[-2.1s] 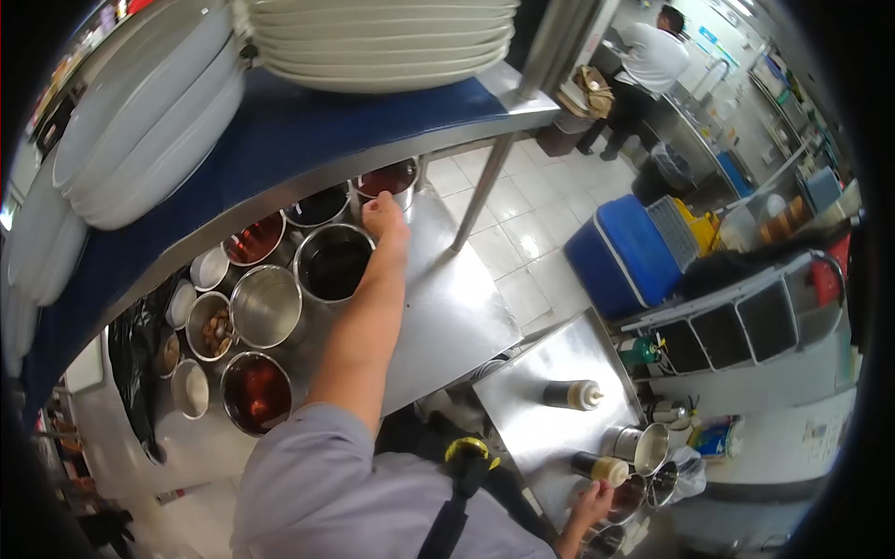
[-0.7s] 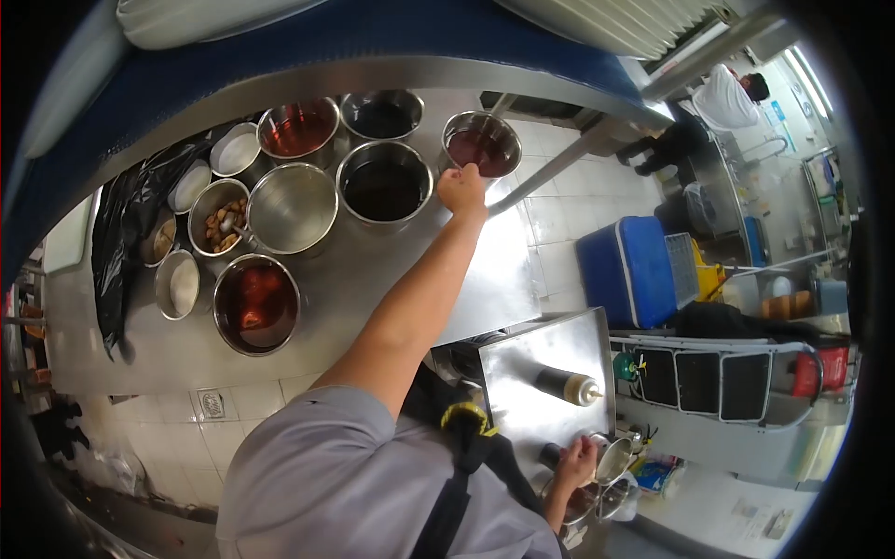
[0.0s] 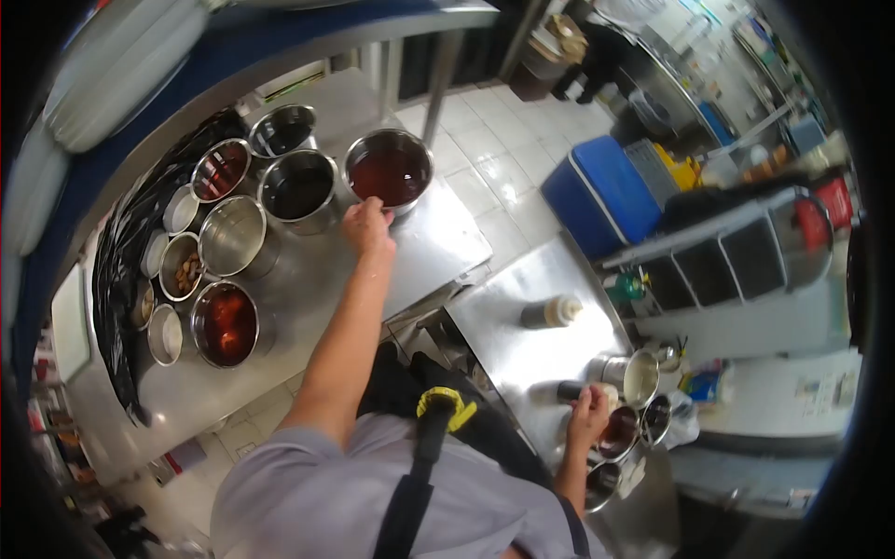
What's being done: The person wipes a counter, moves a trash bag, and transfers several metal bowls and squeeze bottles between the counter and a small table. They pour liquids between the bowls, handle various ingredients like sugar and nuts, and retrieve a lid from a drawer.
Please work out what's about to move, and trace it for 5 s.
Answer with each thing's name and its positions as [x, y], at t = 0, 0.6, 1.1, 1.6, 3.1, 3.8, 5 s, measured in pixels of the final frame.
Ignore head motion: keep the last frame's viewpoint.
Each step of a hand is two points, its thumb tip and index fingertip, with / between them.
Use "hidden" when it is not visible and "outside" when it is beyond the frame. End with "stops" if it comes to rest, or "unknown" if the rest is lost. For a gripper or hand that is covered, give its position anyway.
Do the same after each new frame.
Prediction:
small steel pot of red oil: [387, 170] [505, 334] [564, 423] [573, 434] stops
squeeze bottle with yellowish cap: [582, 394] [594, 383] [590, 373] stops
left hand: [377, 198]/[372, 200] [474, 344]/[475, 335] [551, 412]/[548, 410] [565, 423]/[563, 421] [271, 411]/[273, 404] [211, 455]/[211, 450] [197, 434]/[198, 426]
right hand: [587, 391]/[590, 387] [613, 388]/[624, 382] [637, 418]/[638, 411] [624, 473]/[622, 468] [378, 388]/[383, 374] [328, 471]/[334, 459] [229, 421]/[233, 411]

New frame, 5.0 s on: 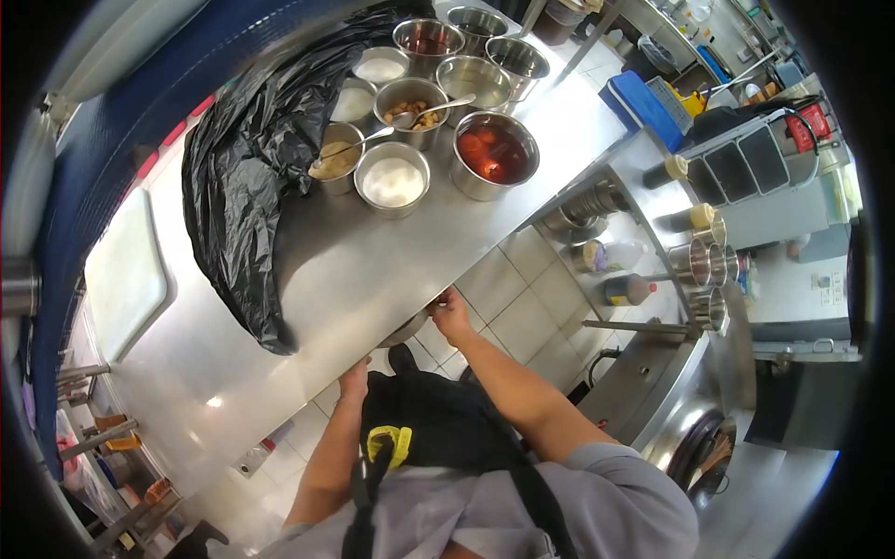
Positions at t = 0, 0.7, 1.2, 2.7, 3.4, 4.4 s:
round notched steel lid: [406, 328] [501, 354] [233, 394] stops
large steel pot of red oil: hidden [406, 324] [406, 324] [674, 333] [750, 285] [744, 266]
left hand: [365, 347]/[359, 341] [479, 403]/[464, 391] [242, 448]/[233, 446] [629, 330]/[625, 331] [716, 287]/[711, 297] [708, 282]/[706, 291]
right hand: [427, 306]/[429, 292] [528, 390]/[533, 379] [458, 340]/[454, 330] [678, 359]/[674, 351] [757, 315]/[751, 323] [754, 290]/[755, 308]

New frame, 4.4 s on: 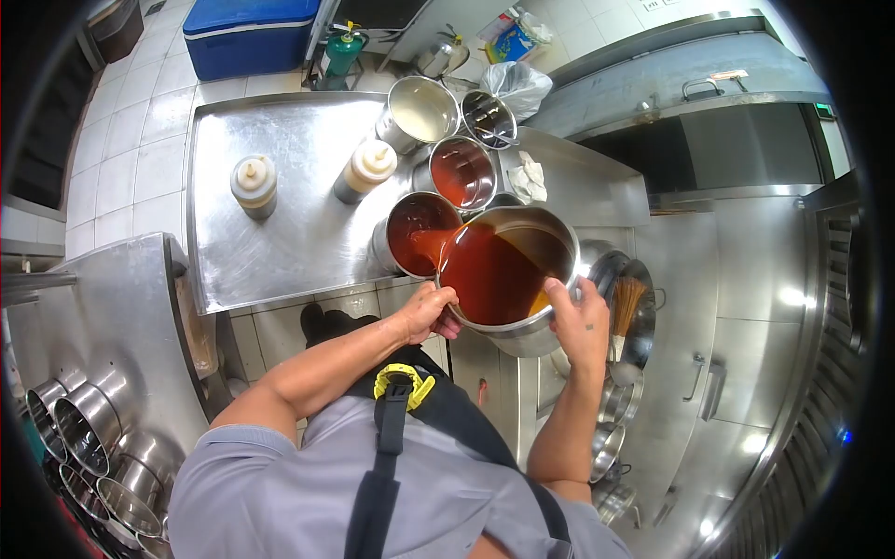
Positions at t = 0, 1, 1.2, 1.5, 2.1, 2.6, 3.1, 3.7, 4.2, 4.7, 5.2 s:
round notched steel lid: outside outside outside outside outside outside outside outside outside outside [310, 545]
large steel pot of red oil: [508, 274] [507, 275] [512, 281] [521, 289] [521, 300] [511, 355] [377, 490] [316, 556] hidden hidden hidden
left hand: [456, 296]/[463, 309] [456, 294]/[466, 307] [459, 294]/[468, 302] [462, 292]/[466, 296] [463, 298]/[461, 297] [459, 359]/[437, 332] [366, 497]/[356, 486] outside outside outside outside
right hand: [555, 284]/[572, 282] [554, 279]/[569, 280] [563, 284]/[575, 289] [573, 301]/[569, 308] [568, 314]/[572, 311] [551, 362]/[549, 350] [413, 455]/[405, 441] [321, 537]/[315, 528] [288, 537]/[287, 529] [356, 435]/[352, 422] [390, 410]/[388, 402]

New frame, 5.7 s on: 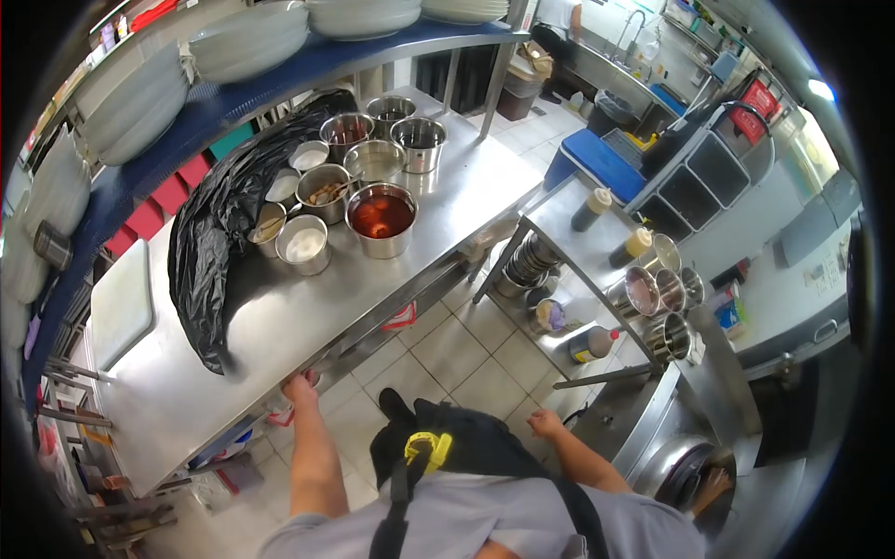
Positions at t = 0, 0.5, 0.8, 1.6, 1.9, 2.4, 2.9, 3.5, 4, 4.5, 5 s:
black plastic trash bag: [221, 224] [221, 224] [221, 224] [240, 213] [234, 229] [225, 238] [215, 253] [208, 262] [246, 222] [316, 245] [312, 244]
steel bowl of yellow powder with spoon: [267, 228] [267, 228] [267, 228] [267, 228] [267, 228] [255, 234] [258, 260] [268, 284] stops
left hand: [290, 362]/[287, 364] [300, 366]/[304, 373] [300, 369]/[308, 373] [215, 207]/[213, 204] [222, 221]/[224, 222] [213, 226]/[216, 226] [190, 232]/[195, 238] [214, 254]/[213, 260] [232, 235]/[228, 227] [233, 235]/[230, 237] [227, 249]/[231, 250]
right hand: [526, 420]/[529, 416] [515, 397]/[517, 392] [507, 395]/[510, 390] [507, 325]/[509, 324] [472, 305]/[475, 305] [259, 252]/[256, 245] [275, 270]/[271, 270] [306, 295]/[307, 293] [273, 228]/[275, 219] [280, 202]/[278, 206] [291, 199]/[286, 204]

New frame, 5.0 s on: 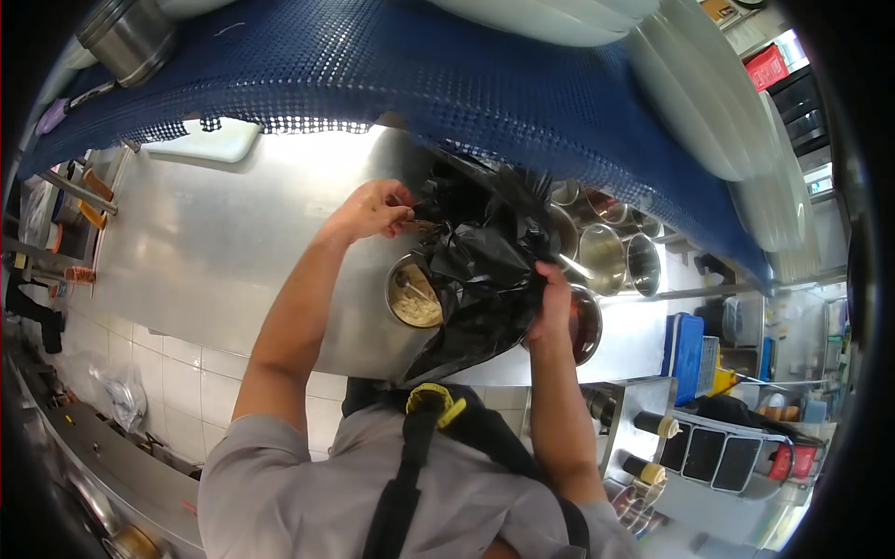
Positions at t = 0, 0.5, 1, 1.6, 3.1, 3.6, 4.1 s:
black plastic trash bag: [482, 266] [496, 264] [531, 282] [573, 255] [578, 266] [632, 274] [598, 257]
wooden clothespin: [420, 224] [402, 215] [368, 222] [333, 229] stops
left hand: [411, 210]/[411, 211] [383, 215]/[381, 205] [404, 222]/[386, 173] [570, 310]/[586, 291] [605, 362]/[605, 338] [544, 152]/[524, 142] [506, 189]/[517, 169]
right hand: [539, 262]/[524, 250] [566, 259]/[550, 248] [619, 246]/[595, 219] [605, 261]/[595, 248] [618, 322]/[616, 310] [554, 317]/[569, 282] [554, 283]/[615, 243]

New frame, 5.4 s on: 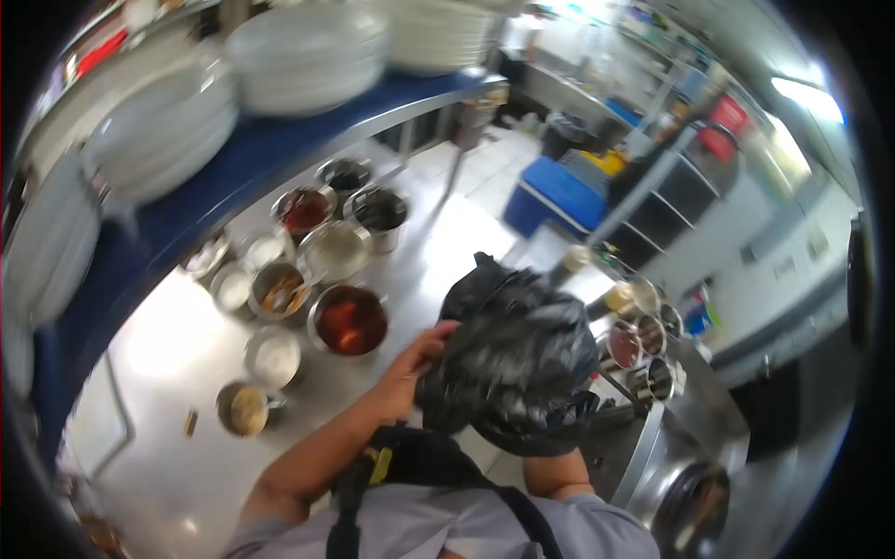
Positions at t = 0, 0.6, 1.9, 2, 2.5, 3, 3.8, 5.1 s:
black plastic trash bag: [513, 356] [517, 294] [508, 181] [527, 173] [646, 134] stops
steel bowl of yellow powder with spoon: [245, 408] [245, 408] [245, 408] [245, 408] [245, 408] [245, 408] [245, 408] [555, 223]
left hand: [452, 374]/[453, 324] [482, 311]/[462, 285] [456, 225]/[427, 219] [485, 238]/[450, 225] [450, 289]/[413, 277] [384, 315]/[359, 306] [227, 446]/[229, 447] [264, 329]/[257, 327]
right hand: [538, 335]/[543, 312] [502, 347]/[494, 321] [512, 235]/[504, 191] [507, 234]/[505, 192] [591, 122]/[599, 106] [507, 256]/[499, 254] [370, 361]/[371, 361] [580, 228]/[577, 235]

